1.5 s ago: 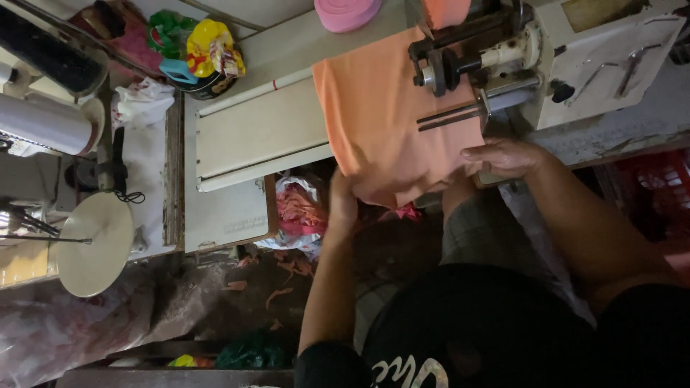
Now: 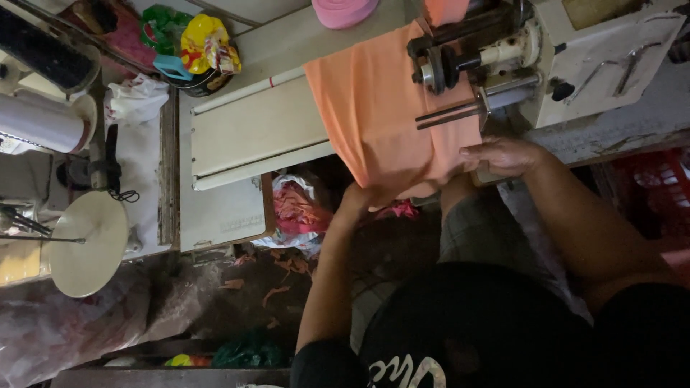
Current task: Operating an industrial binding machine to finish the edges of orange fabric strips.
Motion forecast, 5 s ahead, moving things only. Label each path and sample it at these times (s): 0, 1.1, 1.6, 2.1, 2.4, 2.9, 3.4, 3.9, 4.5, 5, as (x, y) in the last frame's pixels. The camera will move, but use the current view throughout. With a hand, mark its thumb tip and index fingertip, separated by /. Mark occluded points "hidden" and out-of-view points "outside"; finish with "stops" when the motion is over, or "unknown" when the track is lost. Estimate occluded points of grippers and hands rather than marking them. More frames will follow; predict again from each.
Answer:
left hand: (392, 199)/(379, 182) (354, 183)/(359, 183) (368, 180)/(368, 173) (366, 186)/(366, 185) (360, 165)/(358, 157) (383, 183)/(387, 185) (379, 179)/(375, 179) (377, 179)/(375, 176) (367, 174)/(367, 167) (381, 205)/(376, 194)

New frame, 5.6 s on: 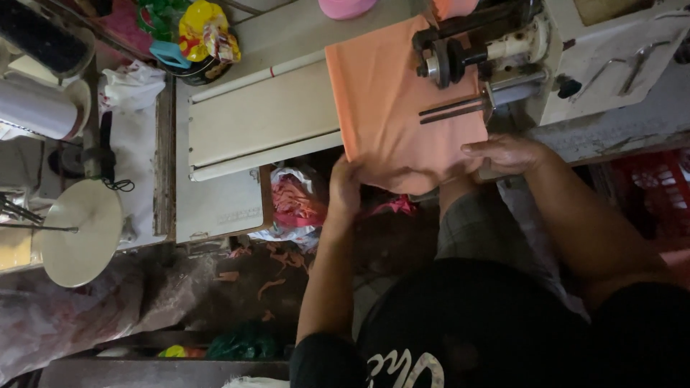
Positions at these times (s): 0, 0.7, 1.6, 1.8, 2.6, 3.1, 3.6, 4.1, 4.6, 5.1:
orange fabric piece: (404, 109) (407, 109) (417, 114) (415, 109) (410, 108) (410, 109) (413, 112) (414, 110) stops
left hand: (362, 160)/(364, 151) (375, 174)/(376, 175) (385, 177)/(388, 169) (384, 177)/(385, 173) (375, 168)/(374, 159) (387, 181)/(389, 176) (380, 176)/(384, 170) (379, 162)/(381, 154) (386, 166)/(387, 157) (397, 176)/(400, 164)
right hand: (468, 151)/(460, 173) (466, 148)/(448, 159) (464, 152)/(452, 168) (464, 149)/(451, 165) (466, 151)/(452, 165) (464, 152)/(447, 167) (464, 153)/(447, 168) (464, 152)/(453, 167) (464, 153)/(451, 167) (464, 150)/(450, 159)

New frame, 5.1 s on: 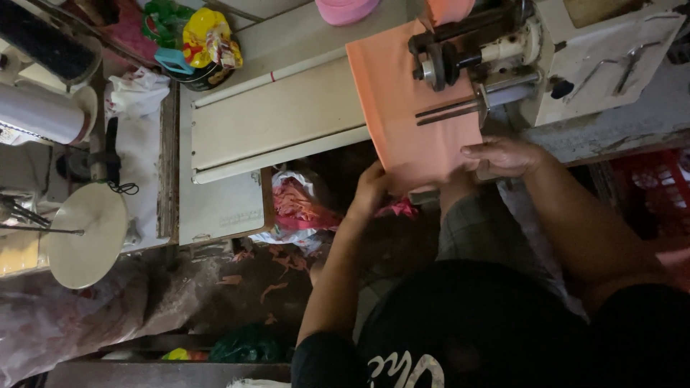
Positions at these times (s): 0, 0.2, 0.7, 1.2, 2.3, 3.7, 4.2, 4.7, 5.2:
left hand: (394, 177)/(398, 166) (396, 177)/(401, 173) (390, 180)/(394, 172) (381, 164)/(384, 155) (392, 176)/(401, 169) (405, 174)/(410, 160) stops
right hand: (461, 151)/(447, 160) (461, 152)/(446, 162) (464, 153)/(459, 168) (463, 153)/(449, 166) (458, 153)/(451, 171) (453, 157)/(459, 180) (453, 156)/(448, 174) (450, 155)/(472, 182) (455, 157)/(446, 178)

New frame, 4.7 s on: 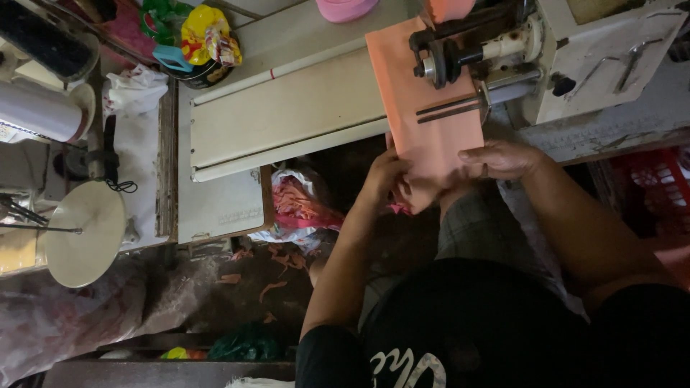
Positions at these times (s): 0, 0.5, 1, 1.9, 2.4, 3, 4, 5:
right hand: (451, 151)/(474, 178) (456, 153)/(447, 174) stops

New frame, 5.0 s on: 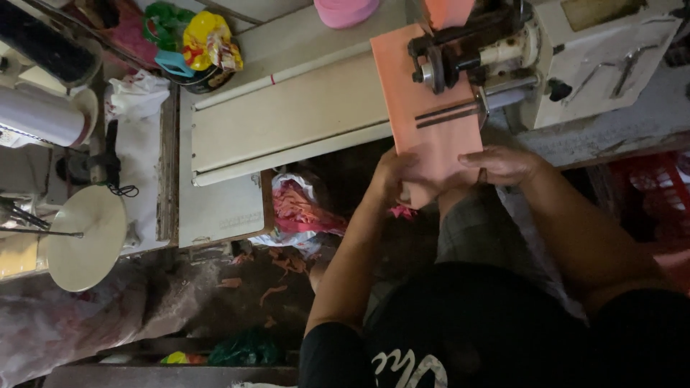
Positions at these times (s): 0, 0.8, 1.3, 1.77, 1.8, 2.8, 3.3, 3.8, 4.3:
orange fabric piece: (429, 115) (434, 115) (434, 115) (433, 116) (434, 116) (440, 117) (443, 118) (438, 117) (437, 117)
left hand: (414, 158)/(417, 148) (419, 158)/(425, 147) (419, 155)/(424, 146) (425, 154)/(428, 144) (424, 154)/(427, 144) (421, 156)/(427, 147) (423, 153)/(427, 145) (429, 151)/(432, 137) (428, 152)/(430, 137)

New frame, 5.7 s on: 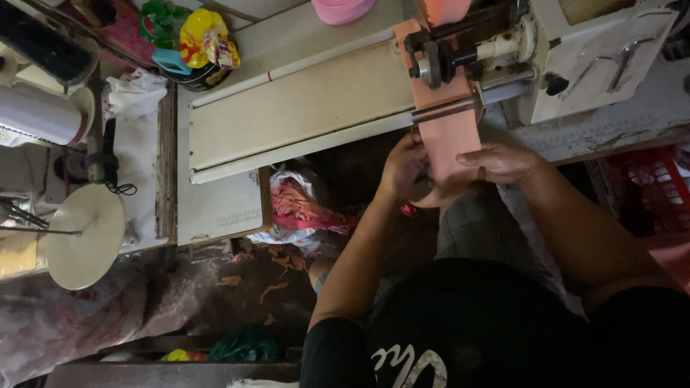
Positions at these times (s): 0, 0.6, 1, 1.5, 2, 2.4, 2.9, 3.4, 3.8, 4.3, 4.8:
orange fabric piece: (446, 117) (449, 117) (457, 118) (453, 120) (451, 119) (451, 119) (460, 120) stops
left hand: (426, 150)/(428, 141) (426, 148)/(429, 141) (426, 148)/(432, 140) (425, 148)/(429, 140) (426, 151)/(431, 143) (427, 153)/(431, 145) (428, 153)/(431, 145) (427, 153)/(429, 143) (438, 157)/(443, 148) (439, 159)/(448, 148) (441, 160)/(450, 148)

